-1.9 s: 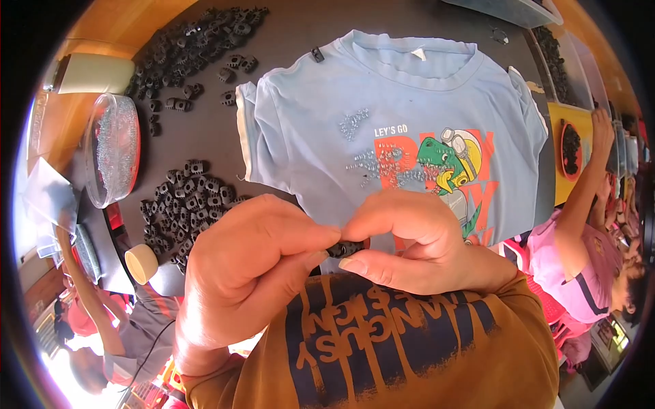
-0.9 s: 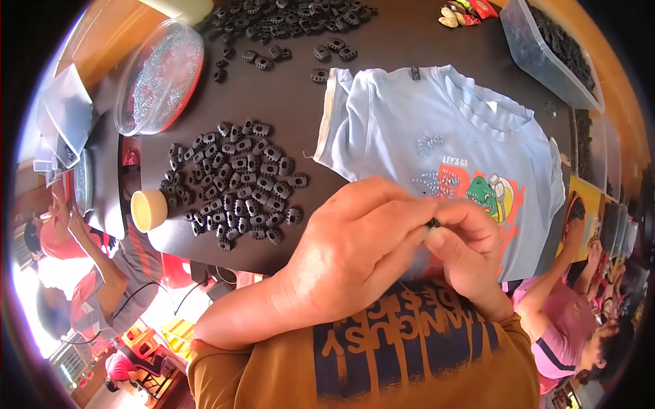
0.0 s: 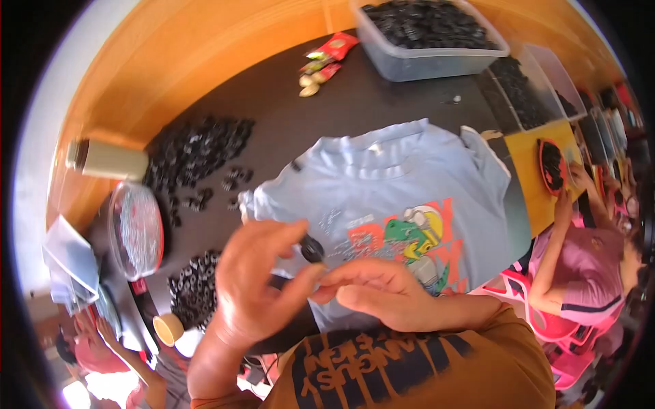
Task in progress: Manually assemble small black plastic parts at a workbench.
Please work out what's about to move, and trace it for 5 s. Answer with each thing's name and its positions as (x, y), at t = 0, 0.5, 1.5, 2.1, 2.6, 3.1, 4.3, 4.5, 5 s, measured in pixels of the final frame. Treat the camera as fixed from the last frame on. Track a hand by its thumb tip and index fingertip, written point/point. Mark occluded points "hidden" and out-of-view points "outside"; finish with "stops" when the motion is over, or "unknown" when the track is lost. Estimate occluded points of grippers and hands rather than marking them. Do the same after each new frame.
black plastic cord lock body: (233, 201) (252, 222) (303, 276) (325, 343) (330, 358) (333, 326) (340, 318) (340, 315) (338, 307)
left hand: (313, 264)/(305, 226) (394, 28)/(381, 21) (294, 284)/(292, 264) (289, 276)/(285, 264) (322, 267)/(330, 251) (315, 269)/(315, 258) (320, 331)/(329, 312) (320, 336)/(337, 310) (205, 198)/(204, 185)
right hand: (344, 296)/(322, 286) (336, 312)/(317, 304) (341, 300)/(329, 277) (338, 348)/(325, 337) (335, 369)/(326, 356) (332, 345)/(323, 326) (335, 335)/(334, 313) (340, 334)/(335, 312) (340, 321)/(329, 303)

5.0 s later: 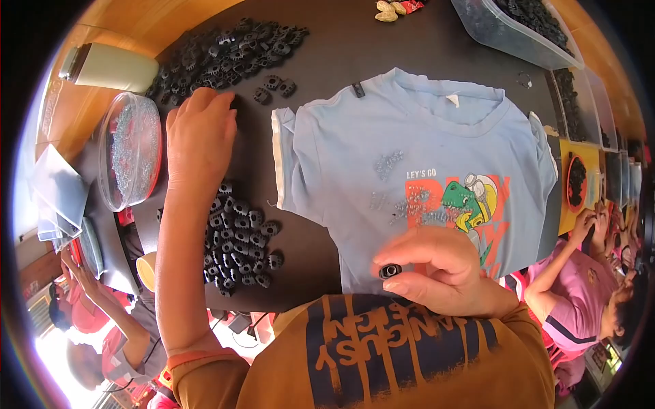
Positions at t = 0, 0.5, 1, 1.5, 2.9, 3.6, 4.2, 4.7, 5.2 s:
black plastic cord lock body: (390, 271) (381, 273) (378, 279) (372, 276) (375, 272) (373, 264) (395, 183) (413, 90) (521, 65)
black plastic plunger: hidden (339, 241) (371, 282) (370, 278) (368, 277) (370, 266) hidden hidden hidden
left hand: (226, 111)/(227, 96) (324, 244)/(334, 222) (360, 290)/(373, 267) (353, 280)/(368, 259) (355, 280)/(372, 263) (353, 272)/(371, 252) (388, 242)/(384, 226) (406, 112)/(423, 74) (482, 16)/(476, 14)
right hand: (385, 288)/(381, 264) (379, 293)/(381, 263) (375, 304)/(380, 279) (374, 289)/(381, 274) (388, 289)/(375, 269) (383, 282)/(381, 268) (414, 253)/(397, 245) (412, 243)/(369, 226) (394, 268)/(364, 264)

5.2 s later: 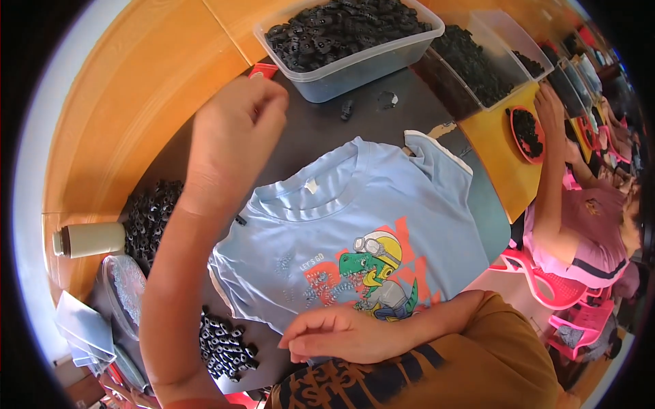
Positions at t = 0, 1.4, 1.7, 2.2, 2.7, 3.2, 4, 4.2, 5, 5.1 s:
black plastic cord lock body: (187, 248) (187, 248) (191, 245) (261, 327) (300, 367) (310, 379) (306, 382) (307, 378) (303, 356) (303, 354)
left hand: (277, 100)/(276, 98) (244, 252)/(242, 238) (190, 254)/(185, 244) (264, 335)/(255, 320) (291, 369)/(300, 352) (272, 317)/(273, 312) (271, 288)/(267, 272) (264, 287)/(261, 274) (257, 306)/(254, 290) (256, 305)/(254, 291)
right hand: (298, 347)/(281, 348) (318, 348)/(301, 350) (315, 333)/(301, 332) (306, 338)/(286, 322) (309, 372)/(279, 355) (314, 380)/(297, 373) (311, 391)/(302, 379) (308, 384)/(295, 374) (305, 370)/(299, 353) (306, 366)/(297, 350)

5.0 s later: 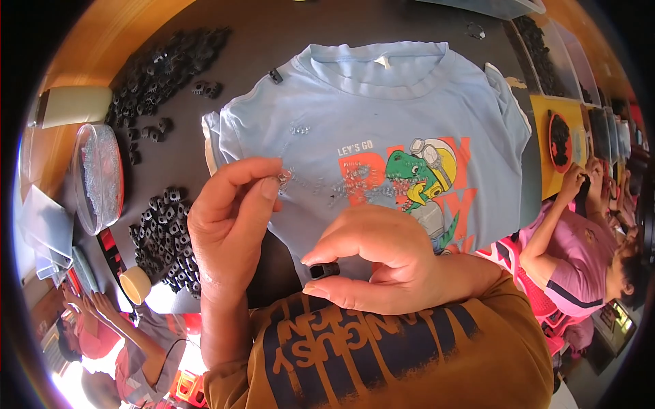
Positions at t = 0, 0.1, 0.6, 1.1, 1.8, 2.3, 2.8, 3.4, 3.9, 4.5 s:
black plastic cord lock body: (324, 270) (325, 267) (335, 239) (327, 253) (313, 253) (309, 254) (315, 249) (313, 256) (315, 253) (317, 249)
small metal spring: (283, 178) (283, 177) (309, 215) (307, 256) (324, 251) (322, 258) (326, 257) (325, 265) (323, 259) (322, 250)
left hand: (268, 185)/(271, 161) (266, 183)/(271, 162) (284, 232)/(284, 203) (282, 258)/(295, 243) (217, 196)/(210, 173) (166, 143)/(162, 129) (220, 118)/(217, 91) (181, 110)/(185, 85) (184, 94)/(183, 85) (279, 245)/(276, 225)
right hand: (318, 292)/(319, 264) (320, 288)/(317, 259) (323, 263)/(310, 227) (324, 273)/(322, 244) (325, 267)/(323, 243) (325, 273)/(320, 246) (328, 275)/(323, 245) (328, 281)/(318, 252) unknown

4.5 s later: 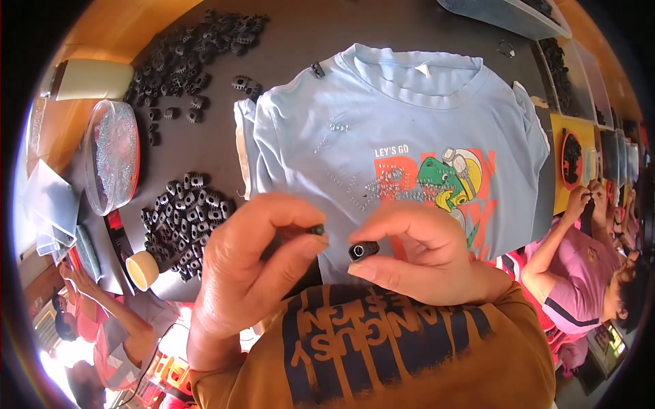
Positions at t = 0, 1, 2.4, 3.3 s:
black plastic cord lock body: (363, 249) (353, 266) (360, 257) (362, 257)
small metal spring: (357, 251) (344, 267) hidden hidden
black plastic plunger: (316, 230) (329, 270) (350, 258) (350, 257)
left hand: (314, 243)/(315, 222) (317, 279)/(328, 254) (326, 262)/(342, 249) (333, 268)/(347, 242)
right hand: (355, 272)/(354, 244) (359, 280)/(349, 258) (357, 273)/(355, 256) (363, 272)/(358, 258)

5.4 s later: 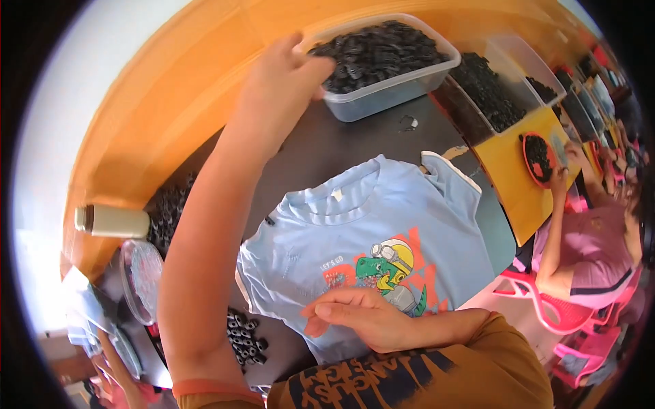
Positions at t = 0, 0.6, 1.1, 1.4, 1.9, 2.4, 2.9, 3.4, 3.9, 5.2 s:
black plastic cord lock body: hidden hidden (214, 234) (271, 295) (318, 335) (322, 331) (327, 329) (334, 318) (330, 299) (323, 328)
left hand: (326, 76)/(308, 60) (221, 241)/(220, 230) (212, 244)/(210, 230) (267, 307)/(260, 280) (310, 344)/(308, 330) (302, 335)/(300, 320) (224, 260)/(210, 240) (219, 232)/(218, 230) (282, 302)/(282, 292) (313, 342)/(309, 334)
right hand: (323, 309)/(304, 315) (336, 317)/(320, 321) (335, 308)/(321, 312) (335, 323)/(318, 311) (329, 344)/(315, 325) (328, 341)/(315, 327) (333, 338)/(320, 327) (339, 332)/(327, 319) (333, 308)/(327, 295) (334, 331)/(329, 321)

